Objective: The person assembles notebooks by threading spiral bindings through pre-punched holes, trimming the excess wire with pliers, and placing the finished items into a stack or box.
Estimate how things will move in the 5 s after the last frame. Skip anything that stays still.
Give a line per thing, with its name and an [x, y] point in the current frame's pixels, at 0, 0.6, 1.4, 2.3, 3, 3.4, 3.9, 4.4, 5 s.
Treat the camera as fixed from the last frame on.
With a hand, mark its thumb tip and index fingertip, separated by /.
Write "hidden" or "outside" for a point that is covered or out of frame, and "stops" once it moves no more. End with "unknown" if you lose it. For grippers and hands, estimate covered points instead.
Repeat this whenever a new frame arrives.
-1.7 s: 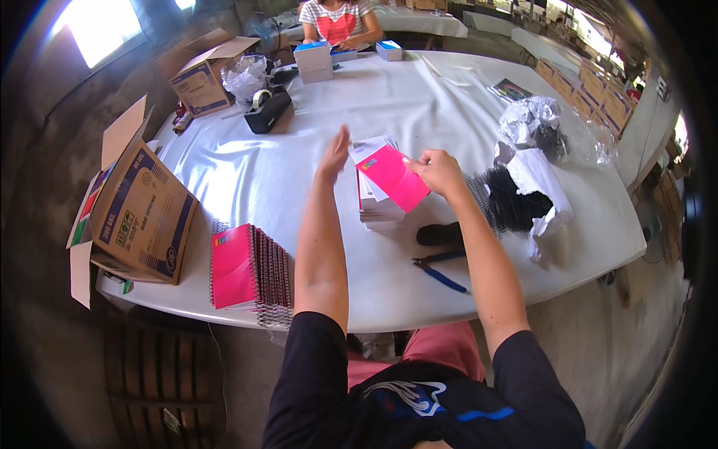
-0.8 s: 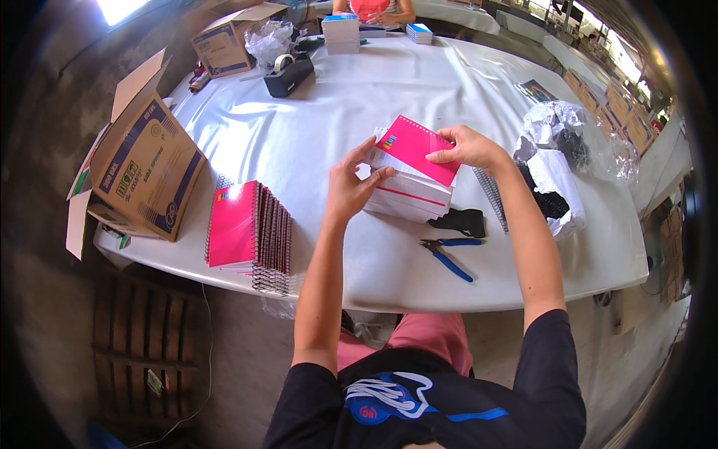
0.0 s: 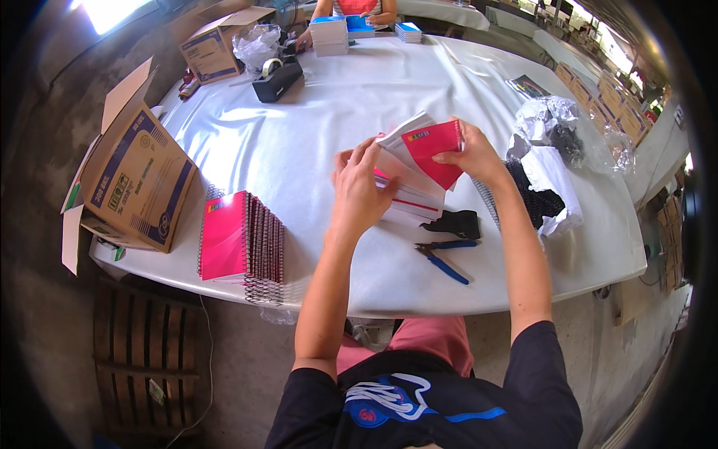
pink-covered notebook: [432, 152] [371, 266] [385, 278] [374, 278] [374, 276] [378, 281] [388, 302] [388, 294] [391, 290]
black spiral binding coil: hidden hidden hidden [433, 271] [437, 276] [462, 273] [454, 320] [455, 297] [441, 294]
black rubber sole-shaped pad: [452, 224] [452, 224] [452, 224] [452, 224] [452, 224] [452, 224] [451, 225] [495, 263] [454, 289]
left hand: [400, 179]/[380, 142] [357, 277]/[338, 233] [409, 287]/[391, 266] [413, 282]/[391, 277] [413, 279]/[390, 274] [413, 287]/[389, 277] [408, 311]/[383, 298] [412, 302]/[384, 288] [419, 299]/[390, 285]
right hand: [435, 161]/[435, 132] [403, 269]/[383, 242] [467, 237]/[459, 216] [436, 275]/[422, 264] [429, 276]/[415, 272] [437, 287]/[427, 270] [463, 235]/[453, 214] [478, 261]/[464, 260] [442, 294]/[432, 287]

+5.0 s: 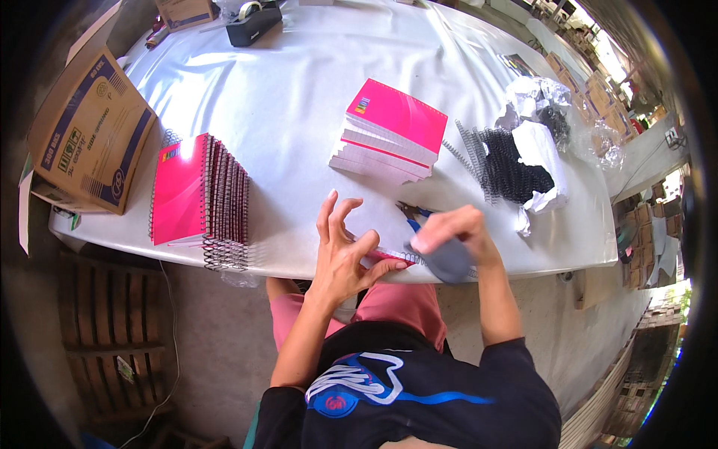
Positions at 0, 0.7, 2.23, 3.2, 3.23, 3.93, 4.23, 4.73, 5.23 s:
pink-covered notebook: [370, 254] [368, 247] [347, 251] [346, 260] [347, 262] [348, 258] [358, 261] stops
black spiral binding coil: [426, 262] [426, 268] [403, 224] [407, 274] [411, 278] [414, 278] [381, 264] [377, 263] [376, 257]
black rubber sole-shaped pad: [445, 257] [447, 258] [359, 225] [359, 225] [362, 227] [384, 249] [387, 239] [343, 235] [488, 210]
left hand: [401, 265]/[369, 249] [395, 266]/[367, 247] [366, 252]/[345, 243] [372, 272]/[342, 246] [373, 274]/[341, 246] [373, 271]/[337, 246] [375, 265]/[320, 229] [374, 268]/[315, 237] [329, 239]/[327, 232]
right hand: [428, 261]/[420, 253] [425, 254]/[421, 247] [368, 251]/[370, 237] [384, 259]/[374, 236] [387, 255]/[372, 228] [390, 238]/[377, 235] [383, 236]/[374, 226] [356, 233]/[344, 227] [500, 232]/[499, 208]

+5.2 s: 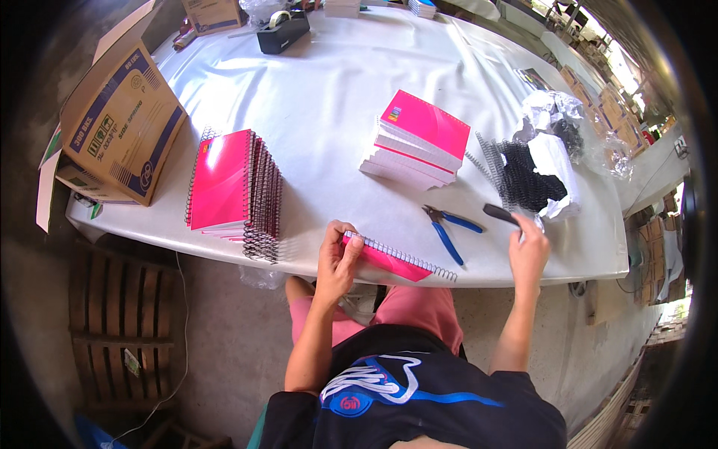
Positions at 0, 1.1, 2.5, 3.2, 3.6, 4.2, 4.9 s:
pink-covered notebook: [387, 259] [364, 212] [360, 228] [242, 128] [223, 175] [218, 176] [215, 175]
black spiral binding coil: [402, 256] [372, 203] [364, 208] [203, 116] [191, 170] stops
black rubber sole-shaped pad: [505, 216] [509, 244] stops
blue-handled cutting pliers: [447, 227] [379, 255] [437, 245] hidden hidden [442, 246] [442, 246]
left hand: [358, 238]/[355, 232] [357, 238]/[345, 224] [324, 239]/[313, 226] [196, 233]/[159, 218] [186, 218]/[189, 188] [191, 214]/[189, 186] [400, 146]/[381, 96]
right hand: [516, 238]/[515, 215] [382, 276]/[372, 251] [431, 263]/[433, 233] [237, 70]/[250, 60] [218, 129]/[237, 123] [258, 102]/[239, 109] [521, 227]/[499, 148]

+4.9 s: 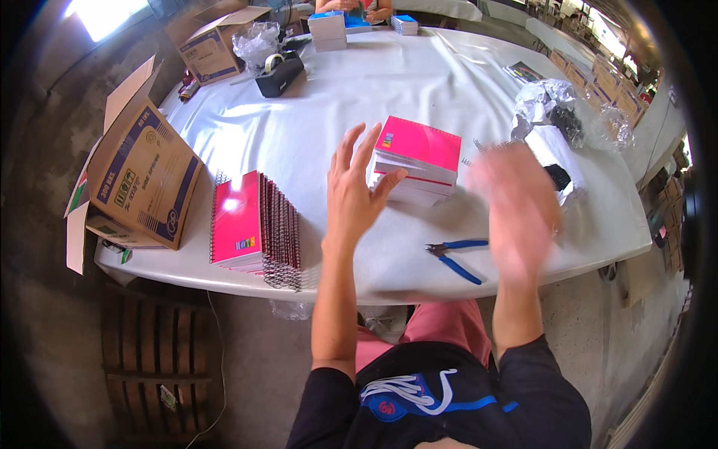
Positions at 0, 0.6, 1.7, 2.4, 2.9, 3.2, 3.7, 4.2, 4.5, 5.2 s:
pink-covered notebook: [418, 144] [428, 147] [454, 145] [463, 131] [451, 141] [461, 139] [453, 137] [439, 132] [453, 118] [456, 131]
left hand: [399, 169]/[373, 126] [412, 156]/[387, 130] [412, 155]/[405, 137] [396, 146]/[405, 137] [410, 150]/[400, 157] [409, 150]/[412, 157] [406, 146]/[398, 150] [381, 149]/[383, 139] [397, 129]/[397, 129] [410, 130]/[424, 124]
right hand: [497, 221]/[468, 155] [444, 155]/[451, 148] [474, 156]/[475, 132] [479, 149]/[469, 132] [470, 150]/[466, 130] [477, 152]/[472, 135] [471, 148]/[466, 134] [452, 136]/[457, 124] [473, 129]/[470, 112] [479, 141]/[467, 129]

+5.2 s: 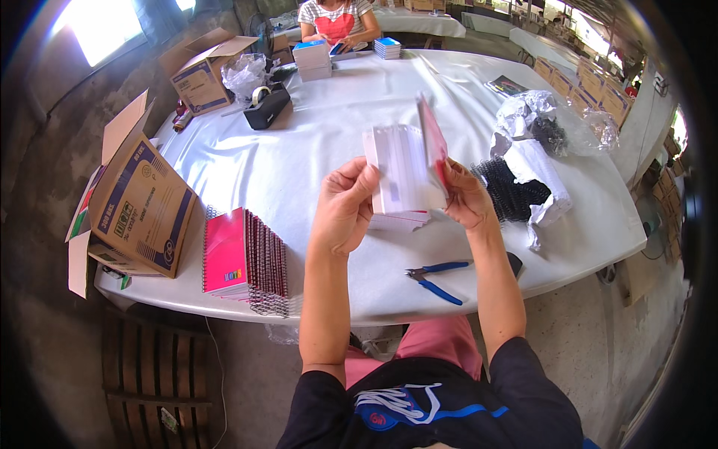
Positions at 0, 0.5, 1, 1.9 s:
pink-covered notebook: [421, 161] [417, 198] [426, 226] [428, 167]
left hand: [370, 167]/[386, 159] [386, 233]/[384, 176] [393, 237]/[384, 185] [321, 207]/[344, 174]
right hand: [447, 166]/[436, 155] [436, 197]/[424, 186] [443, 210]/[427, 198] [445, 182]/[453, 156]

